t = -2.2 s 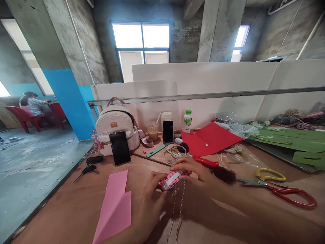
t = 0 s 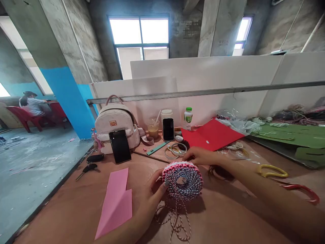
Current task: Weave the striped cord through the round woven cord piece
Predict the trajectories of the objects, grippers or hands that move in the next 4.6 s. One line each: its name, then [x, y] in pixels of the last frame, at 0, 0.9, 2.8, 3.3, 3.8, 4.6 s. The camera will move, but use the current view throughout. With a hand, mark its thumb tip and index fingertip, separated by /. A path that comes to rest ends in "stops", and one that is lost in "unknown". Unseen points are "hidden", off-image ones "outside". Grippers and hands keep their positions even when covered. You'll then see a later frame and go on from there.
round woven cord piece with pink rim: [182, 180] [182, 181] [183, 181] [183, 182] [185, 184] [168, 168]
striped cord: [177, 217] hidden [190, 161] [190, 143] [187, 147] [185, 170]
left hand: [169, 180]/[170, 171] [169, 180]/[171, 171] [170, 180]/[170, 171] [171, 181]/[171, 173] [170, 182]/[172, 174] [159, 171]/[159, 165]

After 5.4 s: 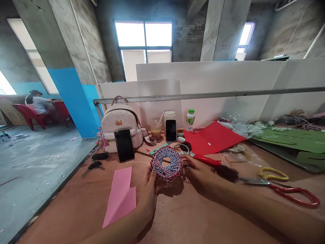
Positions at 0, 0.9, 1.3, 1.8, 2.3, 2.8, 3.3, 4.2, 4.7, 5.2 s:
round woven cord piece with pink rim: [167, 164] [165, 161] [167, 161] [168, 160] [171, 162] [170, 162] [172, 163] [175, 166] [173, 165] [172, 164]
striped cord: hidden [185, 171] [178, 178] [175, 179] [178, 182] [178, 180] [177, 183] [181, 186] stops
left hand: [159, 166]/[157, 160] [158, 166]/[153, 161] [158, 165]/[157, 161] [162, 167]/[160, 167] [166, 168]/[163, 161] [164, 167]/[162, 160] [165, 168]/[163, 162] [167, 169]/[164, 163] [165, 168]/[162, 162] [164, 168]/[161, 162]

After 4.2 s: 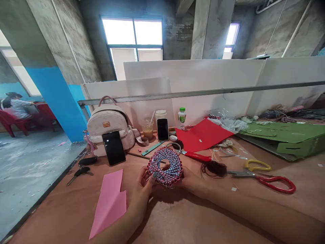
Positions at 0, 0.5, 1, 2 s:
right hand: [166, 188]/[162, 173] [165, 183]/[164, 180] [166, 184]/[164, 180] [168, 180]/[170, 173]

